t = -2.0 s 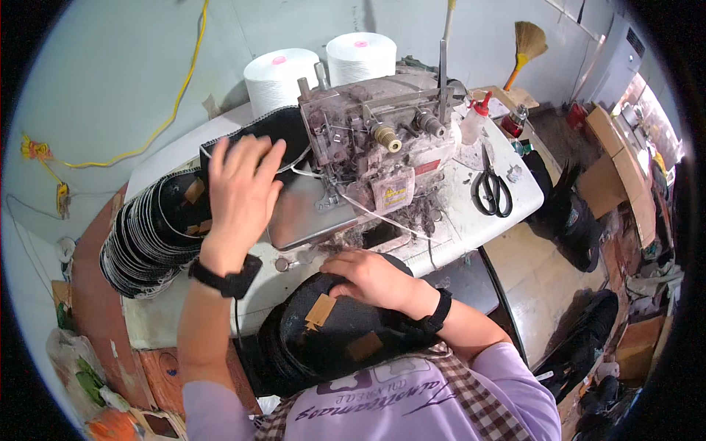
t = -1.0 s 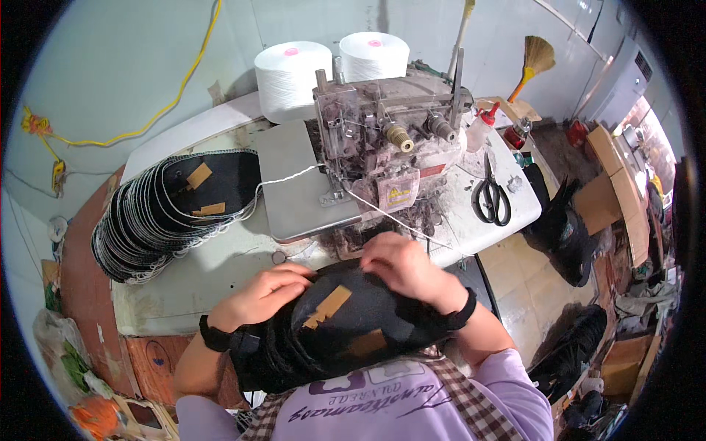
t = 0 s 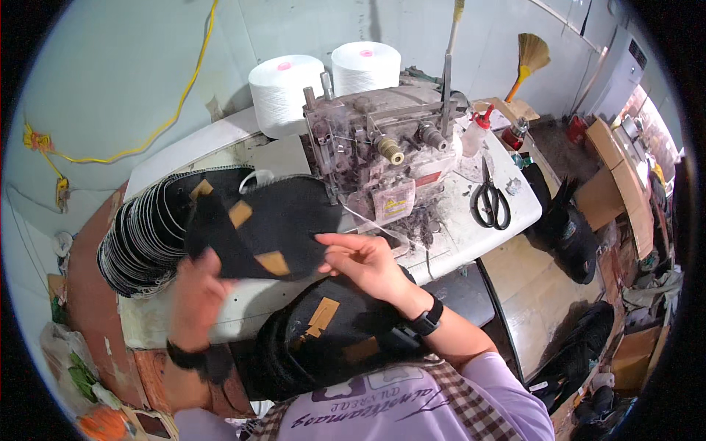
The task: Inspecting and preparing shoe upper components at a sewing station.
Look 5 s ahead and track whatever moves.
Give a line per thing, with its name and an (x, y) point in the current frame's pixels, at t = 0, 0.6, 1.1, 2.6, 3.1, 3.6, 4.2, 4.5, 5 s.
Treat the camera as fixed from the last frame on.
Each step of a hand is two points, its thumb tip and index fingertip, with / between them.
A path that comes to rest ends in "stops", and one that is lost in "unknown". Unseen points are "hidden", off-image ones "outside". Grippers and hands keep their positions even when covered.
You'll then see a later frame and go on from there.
black shoe upper with tan patches: (265, 228) (321, 188) (314, 230) (211, 202) (206, 197) (206, 197) (206, 197) (206, 197) hidden
black shoe upper with tan patches: (347, 325) (347, 325) (347, 325) (351, 306) (293, 217) (289, 246) (352, 196) (311, 222) (262, 199)
left hand: (222, 268)/(226, 251) (291, 281)/(302, 262) (259, 205)/(270, 202) (214, 231)/(218, 228) (217, 161)/(242, 168) (273, 309)/(272, 269) (291, 283)/(294, 251) (258, 199)/(269, 199) (268, 256)/(257, 226)
right hand: (331, 256)/(317, 238) (348, 283)/(341, 270) (358, 264)/(346, 241) (384, 242)/(384, 240) (341, 244)/(327, 234) (344, 261)/(327, 241) (345, 282)/(339, 265) (355, 268)/(343, 239) (345, 250)/(332, 228)

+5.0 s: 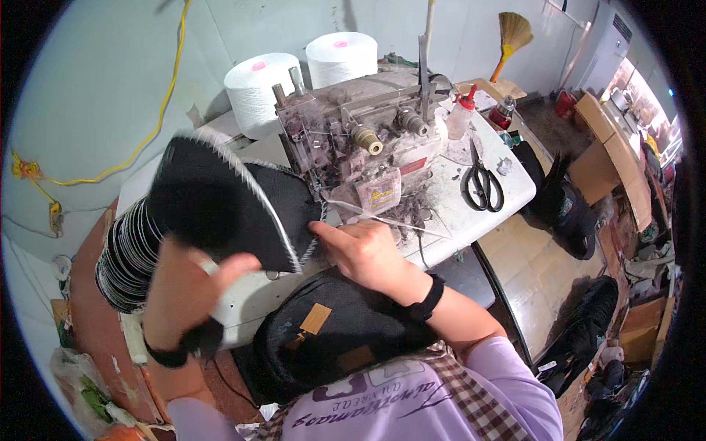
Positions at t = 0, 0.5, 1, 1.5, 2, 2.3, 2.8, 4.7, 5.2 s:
black shoe upper with tan patches: (237, 204) (246, 174) (196, 209) (172, 212) (172, 212) (172, 212) (172, 212) hidden hidden
black shoe upper with tan patches: (342, 327) (342, 327) (344, 316) (279, 237) (262, 217) (246, 222) (294, 204) (240, 155) (190, 208)
black shoe upper with tan patches: hidden hidden hidden (338, 328) (338, 328) (338, 328) (338, 328) (338, 328) (313, 252)
left hand: (253, 261)/(239, 232) (244, 197)/(239, 215) (199, 238)/(201, 237) (197, 179)/(232, 171) (196, 168)/(231, 174) (176, 248)/(190, 235) (277, 275)/(289, 259) (253, 188)/(248, 175) (240, 263)/(228, 230)
right hand: (334, 246)/(319, 225) (336, 305)/(328, 278) (373, 256)/(372, 250) (335, 238)/(322, 226) (333, 240)/(321, 225) (318, 246)/(303, 231) (353, 269)/(333, 255) (329, 301)/(320, 277) (375, 219)/(373, 210)

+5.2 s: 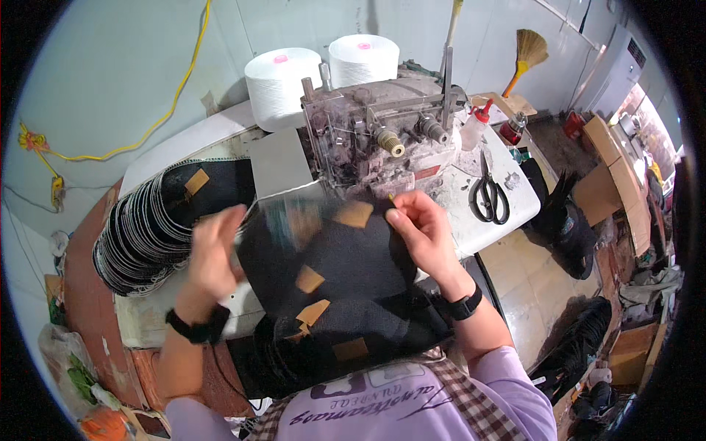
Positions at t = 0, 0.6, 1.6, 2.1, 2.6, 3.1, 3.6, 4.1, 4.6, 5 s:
black shoe upper with tan patches: (325, 248) (309, 243) (309, 208) (373, 185) (297, 184) (278, 234) (261, 140) (202, 194) stops
black shoe upper with tan patches: (342, 329) (342, 329) (342, 329) (342, 329) (342, 329) (342, 329) (342, 329) (311, 251) (259, 179) (290, 217)
left hand: (246, 254)/(237, 220) (218, 174)/(262, 171) (295, 289)/(304, 277) (277, 255)/(291, 231) (245, 158)/(246, 167) (305, 277)/(306, 260) (267, 179)/(273, 155) (269, 263)/(260, 217) (171, 170)/(191, 170) (294, 312)/(305, 285)
right hand: (386, 221)/(385, 212) (351, 239)/(338, 225) (362, 264)/(342, 250) (350, 265)/(343, 248) (350, 259)/(336, 232) (350, 242)/(348, 222) (341, 291)/(336, 274) (377, 225)/(366, 207) (326, 242)/(310, 231) (356, 261)/(335, 247)

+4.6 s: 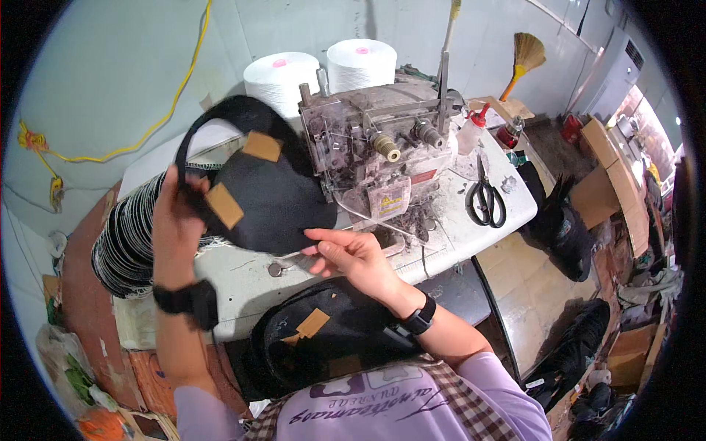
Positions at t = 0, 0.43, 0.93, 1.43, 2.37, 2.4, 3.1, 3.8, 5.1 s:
black shoe upper with tan patches: (259, 182) (290, 219) (344, 186) (298, 199) (252, 151) (252, 150) (204, 188) stops
black shoe upper with tan patches: (334, 333) (334, 333) (334, 333) (334, 333) (334, 333) (334, 333) (330, 259) (256, 207) (296, 212)
left hand: (173, 171)/(192, 172) (293, 313)/(303, 287) (289, 288)/(283, 249) (255, 172)/(252, 179) (257, 184)/(247, 190) (259, 181)/(250, 176) (239, 248)/(231, 215) (179, 212)/(197, 203) (254, 189)/(248, 177)
right hand: (325, 245)/(310, 233) (355, 263)/(334, 250) (342, 285)/(331, 266) (353, 263)/(341, 234) (336, 304)/(335, 284) (338, 304)/(335, 285) (390, 236)/(391, 223) (327, 244)/(312, 230) (351, 265)/(338, 239)

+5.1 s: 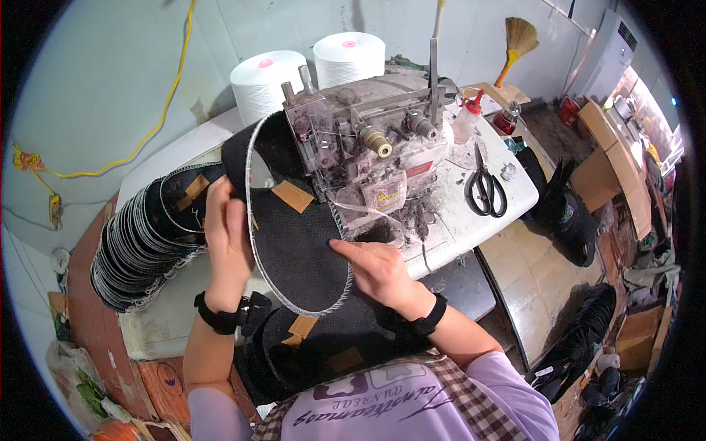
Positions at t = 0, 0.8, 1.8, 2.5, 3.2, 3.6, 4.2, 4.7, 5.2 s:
black shoe upper with tan patches: (289, 215) (256, 205) (197, 201) (197, 201) (197, 201) (197, 201) (197, 201) (197, 201) hidden
black shoe upper with tan patches: (333, 338) (333, 338) (333, 338) (345, 318) (256, 204) (274, 259) (334, 180) (291, 215) (242, 227)
left hand: (245, 194)/(240, 182) (292, 232)/(287, 224) (246, 254)/(243, 244) (271, 281)/(269, 268) (190, 165)/(212, 170) (268, 320)/(261, 285) (284, 283)/(285, 254) (240, 197)/(245, 184) (262, 271)/(252, 245)
right hand: (350, 265)/(335, 239) (334, 283)/(334, 261) (351, 299)/(338, 271) (374, 257)/(374, 248) (327, 245)/(315, 234) (337, 258)/(318, 242) (338, 289)/(334, 278) (351, 268)/(336, 240) (344, 244)/(327, 221)

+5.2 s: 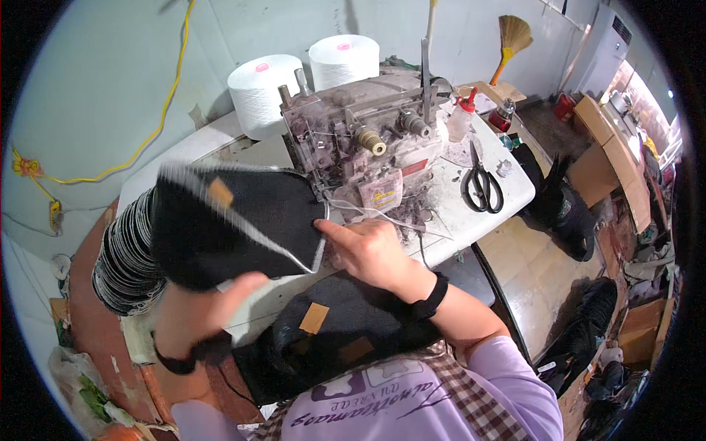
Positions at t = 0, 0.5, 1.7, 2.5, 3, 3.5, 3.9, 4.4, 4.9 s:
black shoe upper with tan patches: (237, 226) (234, 159) (201, 193) (201, 193) (201, 193) hidden hidden hidden hidden
black shoe upper with tan patches: (340, 326) (340, 326) (251, 222) (308, 181) (285, 212) (241, 238) (245, 173) (201, 197) (182, 201)
black shoe upper with tan patches: hidden hidden (344, 331) (344, 331) (344, 331) (344, 331) (344, 331) (352, 311) (281, 211)
left hand: (259, 270)/(249, 245) (234, 189)/(223, 194) (188, 241)/(197, 230) (279, 277)/(281, 249) (237, 195)/(238, 192) (264, 285)/(259, 258) (250, 200)/(244, 212) (203, 224)/(206, 224) (211, 176)/(241, 166)
right hand: (340, 242)/(323, 220) (338, 296)/(331, 278) (322, 247)/(306, 233) (336, 282)/(327, 267) (349, 264)/(328, 236) (342, 245)/(324, 222) (348, 303)/(340, 281) (372, 259)/(369, 254) (338, 237)/(325, 227)

